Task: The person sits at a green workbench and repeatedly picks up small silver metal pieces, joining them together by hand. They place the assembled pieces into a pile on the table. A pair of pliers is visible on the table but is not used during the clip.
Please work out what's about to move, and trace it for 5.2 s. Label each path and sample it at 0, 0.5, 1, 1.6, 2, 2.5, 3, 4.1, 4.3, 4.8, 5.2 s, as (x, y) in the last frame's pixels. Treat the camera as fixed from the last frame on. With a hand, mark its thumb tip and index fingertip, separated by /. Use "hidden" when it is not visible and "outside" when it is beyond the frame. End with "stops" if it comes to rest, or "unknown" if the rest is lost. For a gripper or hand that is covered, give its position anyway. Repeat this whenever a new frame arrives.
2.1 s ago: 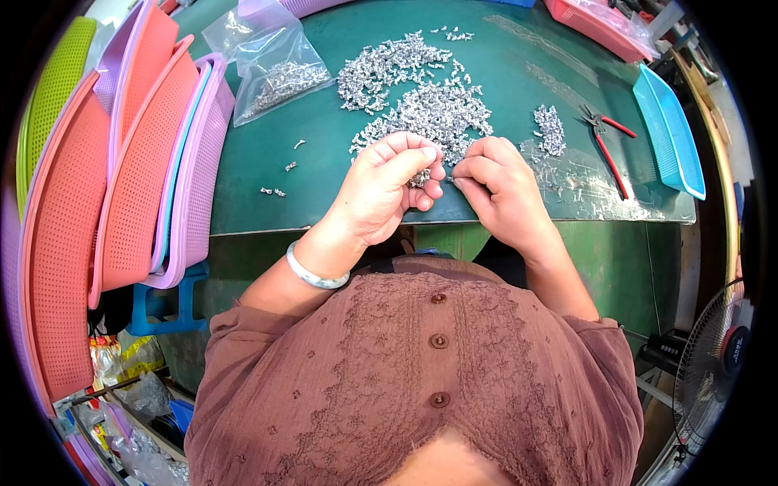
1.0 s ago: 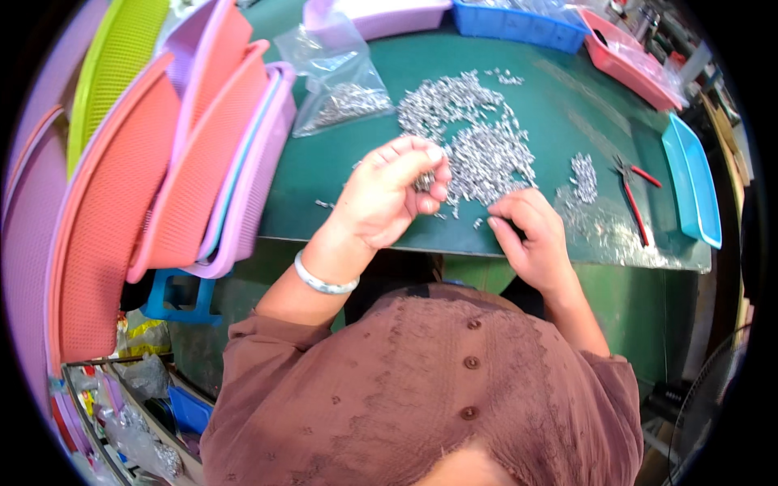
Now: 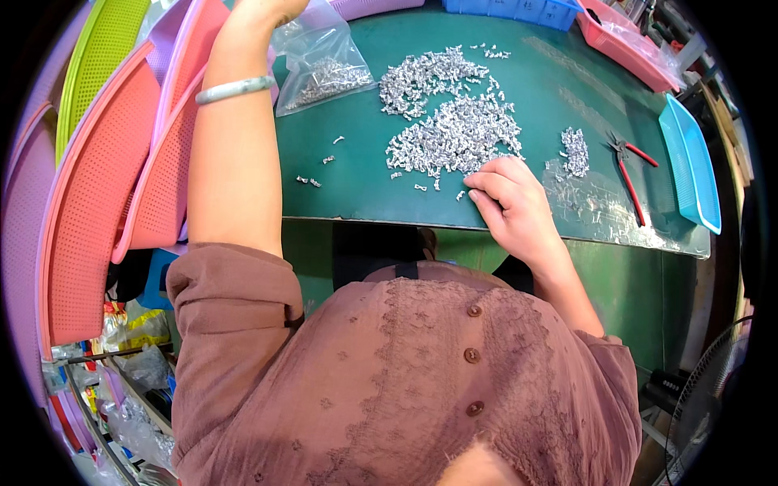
small silver metal piece: (459, 196) (465, 187) (463, 183) (467, 182) (448, 176) hidden hidden hidden hidden hidden hidden
left hand: outside (440, 173)/(449, 172) (462, 188)/(469, 196) (466, 190)/(471, 186) (450, 178)/(457, 172) (454, 179)/(462, 176) (461, 183)/(466, 181) (469, 188)/(475, 188) (471, 189)/(473, 193) (456, 182)/(458, 177) (468, 181)/(477, 182)
right hand: (476, 194)/(474, 185) (478, 190)/(479, 185) (480, 190)/(483, 183) (481, 190)/(482, 182) (497, 193)/(495, 182) (502, 195)/(502, 184) (504, 192)/(506, 186) (488, 194)/(491, 183) (488, 195)/(493, 171) (500, 188)/(496, 181) (500, 186)/(502, 180)

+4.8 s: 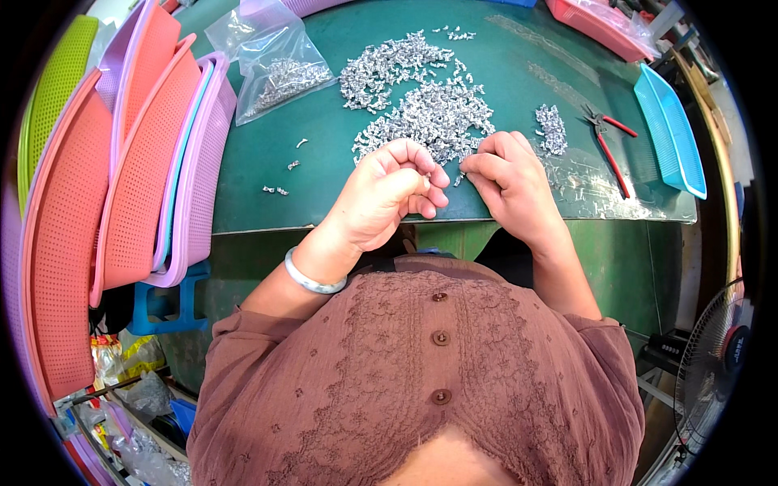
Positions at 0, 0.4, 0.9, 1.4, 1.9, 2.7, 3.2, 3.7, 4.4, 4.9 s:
left hand: (429, 174)/(431, 168) (442, 171)/(451, 171) (444, 167)/(450, 175) (441, 175)/(447, 175) (438, 169)/(447, 169) (445, 175)/(449, 176) (433, 164)/(441, 171) (470, 144)/(469, 158) (531, 115)/(514, 120) (491, 125)/(484, 135)
right hand: (476, 173)/(471, 168) (477, 172)/(478, 166) (466, 177)/(468, 152) (467, 184)/(465, 174) (471, 177)/(473, 169) (480, 181)/(479, 168) (480, 176)/(485, 173) (479, 177)/(484, 172) (481, 179)/(480, 174) (537, 134)/(537, 128)

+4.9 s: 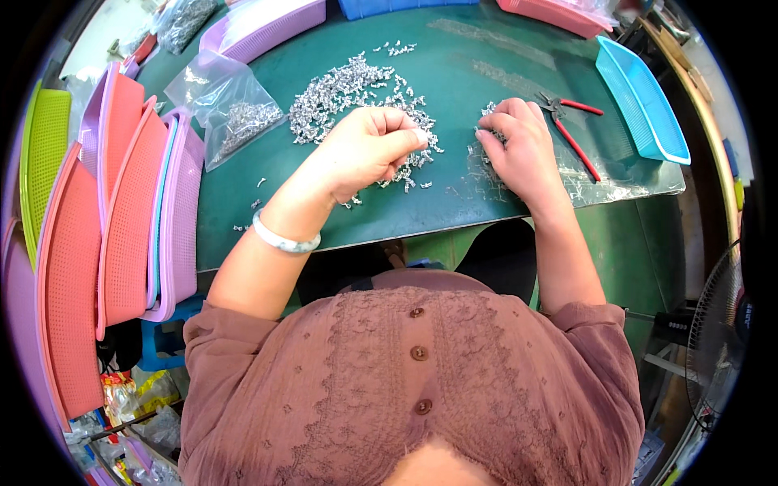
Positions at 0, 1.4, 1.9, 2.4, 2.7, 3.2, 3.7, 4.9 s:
small silver metal piece: (425, 185) (425, 185) (425, 185) (424, 186) (411, 191) (400, 191) hidden hidden
left hand: (427, 137)/(424, 147) (427, 167)/(426, 180) (401, 170)/(407, 178) (392, 181)/(398, 188) (400, 187)/(406, 197) (398, 194)/(402, 197) (381, 184)/(383, 188) (396, 184)/(401, 196)
right hand: (487, 135)/(486, 128) (444, 170)/(437, 149) (497, 131)/(486, 118) (439, 187)/(438, 180) (429, 192)/(428, 185) (420, 197)/(420, 188) (428, 183)/(427, 176) (417, 195)/(416, 187)

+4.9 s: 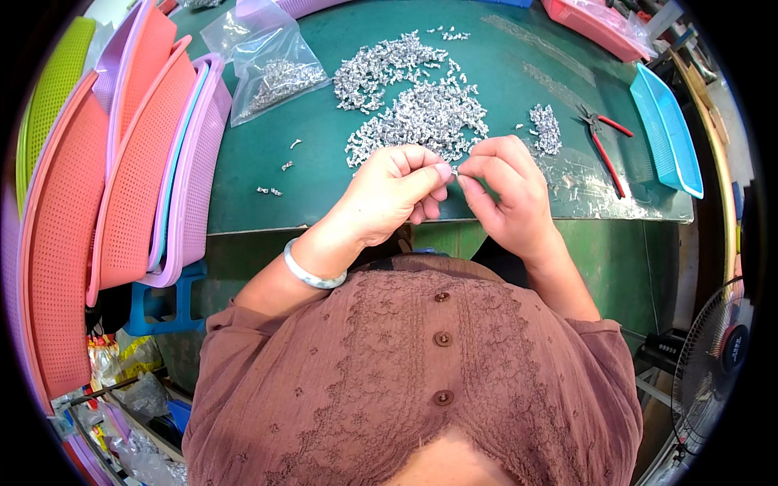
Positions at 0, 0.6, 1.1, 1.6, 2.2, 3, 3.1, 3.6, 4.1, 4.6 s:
small silver metal piece: hidden (455, 172) (461, 170) (459, 174) (426, 173) hidden hidden hidden hidden hidden
small silver metal piece: hidden hidden hidden hidden (458, 170) (461, 168) (461, 168) (460, 167) (459, 170) (435, 174)
left hand: (447, 166)/(450, 179) (426, 167)/(438, 165) (440, 168)/(449, 172) (449, 169)/(453, 175) (420, 171)/(438, 159) (449, 166)/(453, 169) (456, 168)/(456, 175) (454, 168)/(454, 173) (455, 176)/(454, 169) (437, 170)/(447, 159)
right hand: (468, 181)/(471, 172) (471, 171)/(466, 163) (469, 173)/(472, 167) (470, 175)/(470, 150) (479, 177)/(477, 169) (475, 174)/(477, 170) (473, 176)/(475, 172) (476, 170)/(473, 163) (478, 172)/(473, 165) (482, 171)/(479, 145)

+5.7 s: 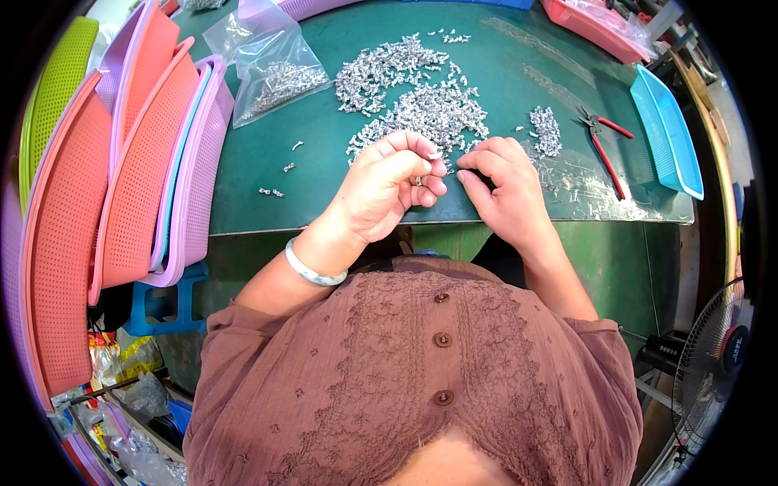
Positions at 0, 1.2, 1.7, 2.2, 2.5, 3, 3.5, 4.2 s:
small silver metal piece: hidden hidden hidden hidden hidden (468, 156) (452, 163) (451, 174)
left hand: (426, 160)/(433, 153) (421, 157)/(428, 155) (420, 157)/(428, 155) (417, 157)/(425, 155) (421, 157)/(428, 155) (428, 161)/(435, 159) (441, 164)/(447, 173) (444, 175)/(443, 180)
right hand: (466, 175)/(468, 166) (465, 171)/(462, 162) (457, 174)/(458, 167) (488, 161)/(491, 158) (535, 145)/(533, 136) (478, 157)/(479, 150) (459, 161)/(458, 148) (460, 180)/(460, 163)

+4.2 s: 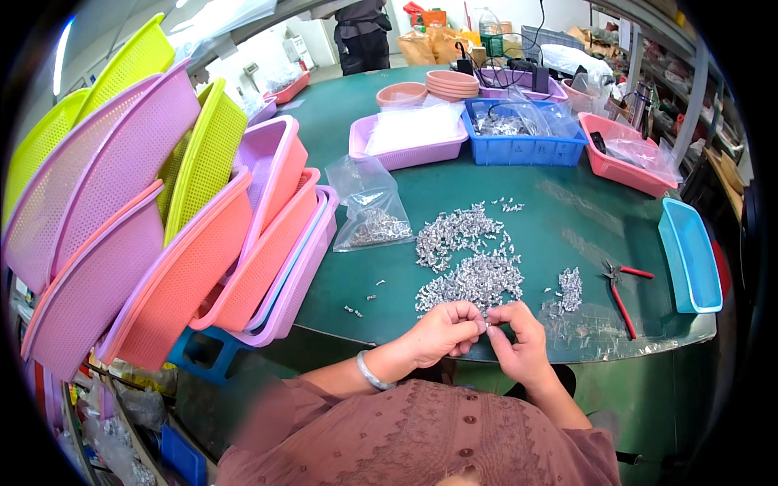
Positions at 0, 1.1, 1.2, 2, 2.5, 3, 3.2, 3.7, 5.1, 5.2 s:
small silver metal piece: (486, 323) (483, 321) (484, 322) (509, 301) hidden hidden hidden hidden hidden hidden
small silver metal piece: hidden hidden hidden hidden hidden (505, 304) (489, 313) (485, 318) hidden hidden
left hand: (481, 323)/(480, 327) (475, 316)/(476, 321) (475, 316)/(476, 321) (468, 314)/(471, 314) (459, 307)/(468, 309) (466, 312)/(473, 315) (477, 311)/(482, 318) (476, 317)/(479, 318) stops
right hand: (492, 329)/(493, 316) (490, 325)/(489, 320) (489, 325)/(489, 320) (515, 310)/(513, 302) (513, 312)/(517, 306) (510, 309)/(511, 304) (500, 317)/(500, 310) (506, 315)/(506, 306) (495, 324)/(496, 306) (502, 320)/(501, 301)

